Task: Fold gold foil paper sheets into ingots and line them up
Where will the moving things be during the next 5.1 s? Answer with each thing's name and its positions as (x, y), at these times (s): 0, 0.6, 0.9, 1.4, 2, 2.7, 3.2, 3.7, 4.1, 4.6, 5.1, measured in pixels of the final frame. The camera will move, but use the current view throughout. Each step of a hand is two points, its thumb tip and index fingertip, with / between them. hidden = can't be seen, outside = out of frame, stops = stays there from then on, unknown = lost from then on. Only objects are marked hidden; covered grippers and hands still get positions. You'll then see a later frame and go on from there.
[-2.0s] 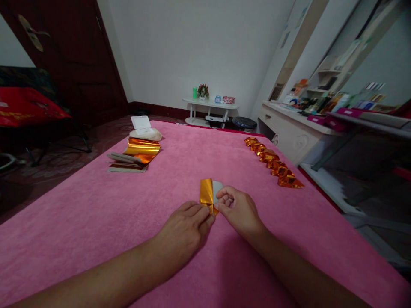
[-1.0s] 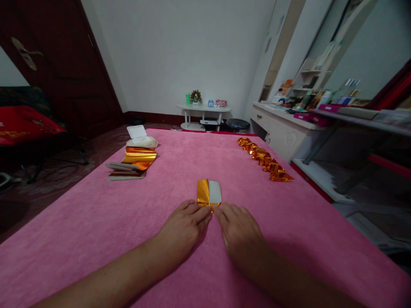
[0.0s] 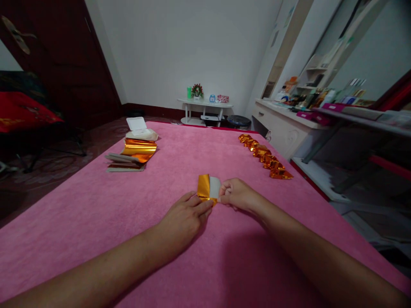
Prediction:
gold foil paper sheet: (209, 188) (208, 189) (208, 189) (209, 189) (210, 189) (210, 188) (208, 191) (220, 197) (224, 217) (221, 225) (215, 227)
left hand: (208, 218)/(216, 210) (208, 216)/(217, 208) (209, 217)/(216, 208) (194, 212)/(216, 204) (197, 215)/(217, 206) (204, 217)/(217, 209) (204, 217)/(217, 210) (211, 212)/(208, 212) (211, 210)/(207, 209) (207, 203)/(211, 209) (217, 251)/(218, 216)
right hand: (222, 199)/(221, 199) (225, 200)/(220, 197) (227, 202)/(216, 193) (217, 208)/(213, 210) (218, 209)/(213, 212) (217, 208)/(210, 211) (212, 180)/(210, 176) (223, 189)/(220, 186) (236, 217)/(233, 207) (234, 221)/(232, 221) (235, 242)/(222, 233)

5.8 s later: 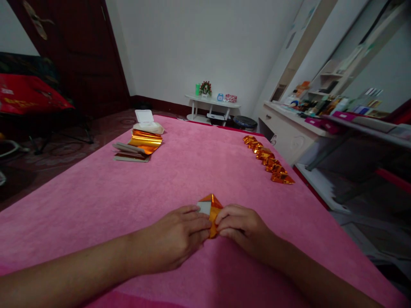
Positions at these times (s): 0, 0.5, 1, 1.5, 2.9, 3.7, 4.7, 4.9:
left hand: (207, 239)/(217, 237) (206, 244)/(210, 242) (205, 247)/(211, 242) (200, 254)/(208, 247) (197, 250)/(218, 231) (200, 250)/(216, 239) (184, 244)/(209, 240) (182, 233)/(203, 230)
right hand: (222, 228)/(218, 237) (220, 226)/(218, 230) (215, 224)/(214, 227) (216, 223)/(213, 227) (217, 224)/(214, 227) (217, 224)/(216, 226) (219, 237)/(213, 236) (216, 232)/(210, 235)

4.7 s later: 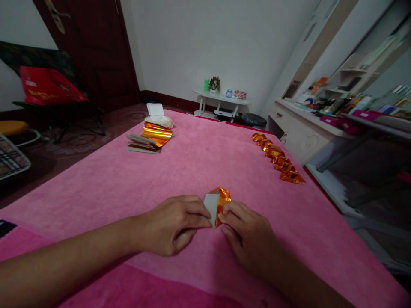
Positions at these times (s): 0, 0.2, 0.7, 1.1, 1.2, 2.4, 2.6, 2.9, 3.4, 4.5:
gold foil paper sheet: (217, 205) (215, 207) (208, 188) stops
left hand: (194, 231)/(218, 229) (193, 221)/(213, 220) (204, 211)/(210, 209) (203, 210)/(207, 211) (203, 210)/(207, 211) (203, 212)/(213, 208) (203, 213)/(214, 209) (201, 214)/(213, 210) (201, 214)/(213, 210) (202, 198)/(208, 200)
right hand: (228, 228)/(221, 226) (225, 223)/(219, 225) (217, 200)/(210, 203) (215, 202)/(208, 202) (215, 202)/(208, 201) (216, 197)/(215, 198) (216, 197)/(215, 198) (215, 196)/(215, 199) (214, 198)/(210, 201) (213, 203)/(210, 200)

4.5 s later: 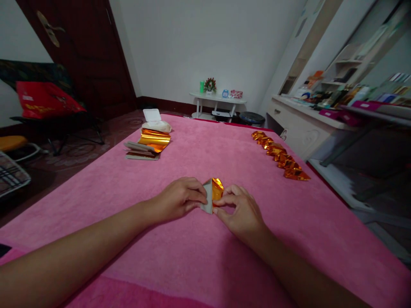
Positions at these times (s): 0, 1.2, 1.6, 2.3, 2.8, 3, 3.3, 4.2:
left hand: (204, 204)/(211, 205) (212, 201)/(209, 203) (207, 200)/(206, 203) (208, 200)/(207, 202) (207, 200)/(207, 201) (208, 201)/(209, 196) (208, 201)/(209, 196) (207, 200)/(208, 199)

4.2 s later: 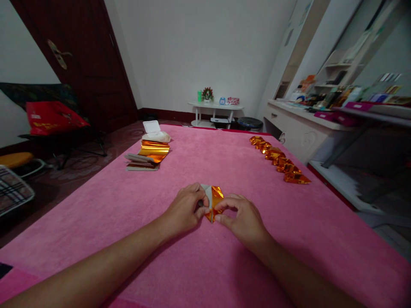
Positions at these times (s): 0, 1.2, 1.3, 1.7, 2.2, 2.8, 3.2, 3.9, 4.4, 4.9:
left hand: (206, 209)/(207, 208) (206, 208)/(206, 210) (206, 208)/(206, 210) (209, 208)/(209, 209) (214, 210)/(217, 218) (214, 211)/(218, 212) (213, 211)/(219, 209) (211, 211)/(220, 212) (208, 211)/(220, 213) (201, 188)/(203, 173)
right hand: (218, 215)/(215, 211) (219, 208)/(215, 211) (219, 208)/(215, 211) (218, 209)/(215, 211) (221, 204)/(224, 192) (219, 186)/(216, 186) (227, 207)/(216, 207) (220, 208)/(218, 211) (226, 215)/(219, 219) (220, 211)/(220, 217)

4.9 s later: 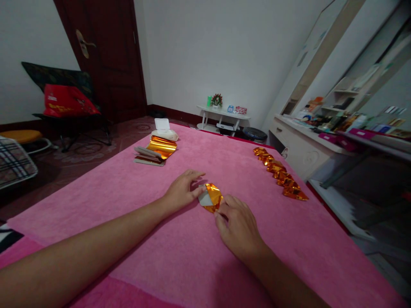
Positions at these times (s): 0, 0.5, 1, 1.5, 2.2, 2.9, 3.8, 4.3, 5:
gold foil paper sheet: (211, 197) (213, 199) (211, 198) (210, 198) (214, 215) (214, 215) (214, 215) (216, 210) (215, 208)
left hand: (204, 189)/(208, 175) (210, 205)/(213, 199) (214, 226)/(214, 213) (215, 227)/(214, 214) (200, 206)/(206, 206) (205, 217)/(207, 214) (201, 224)/(211, 220) (209, 209)/(205, 214) (207, 208)/(204, 207)
right hand: (220, 213)/(219, 219) (217, 211)/(222, 194) (217, 211)/(221, 195) (218, 208)/(220, 208) (228, 216)/(226, 213) (226, 222)/(222, 227) (229, 224)/(219, 226) (227, 215)/(224, 222) (226, 212)/(225, 212)

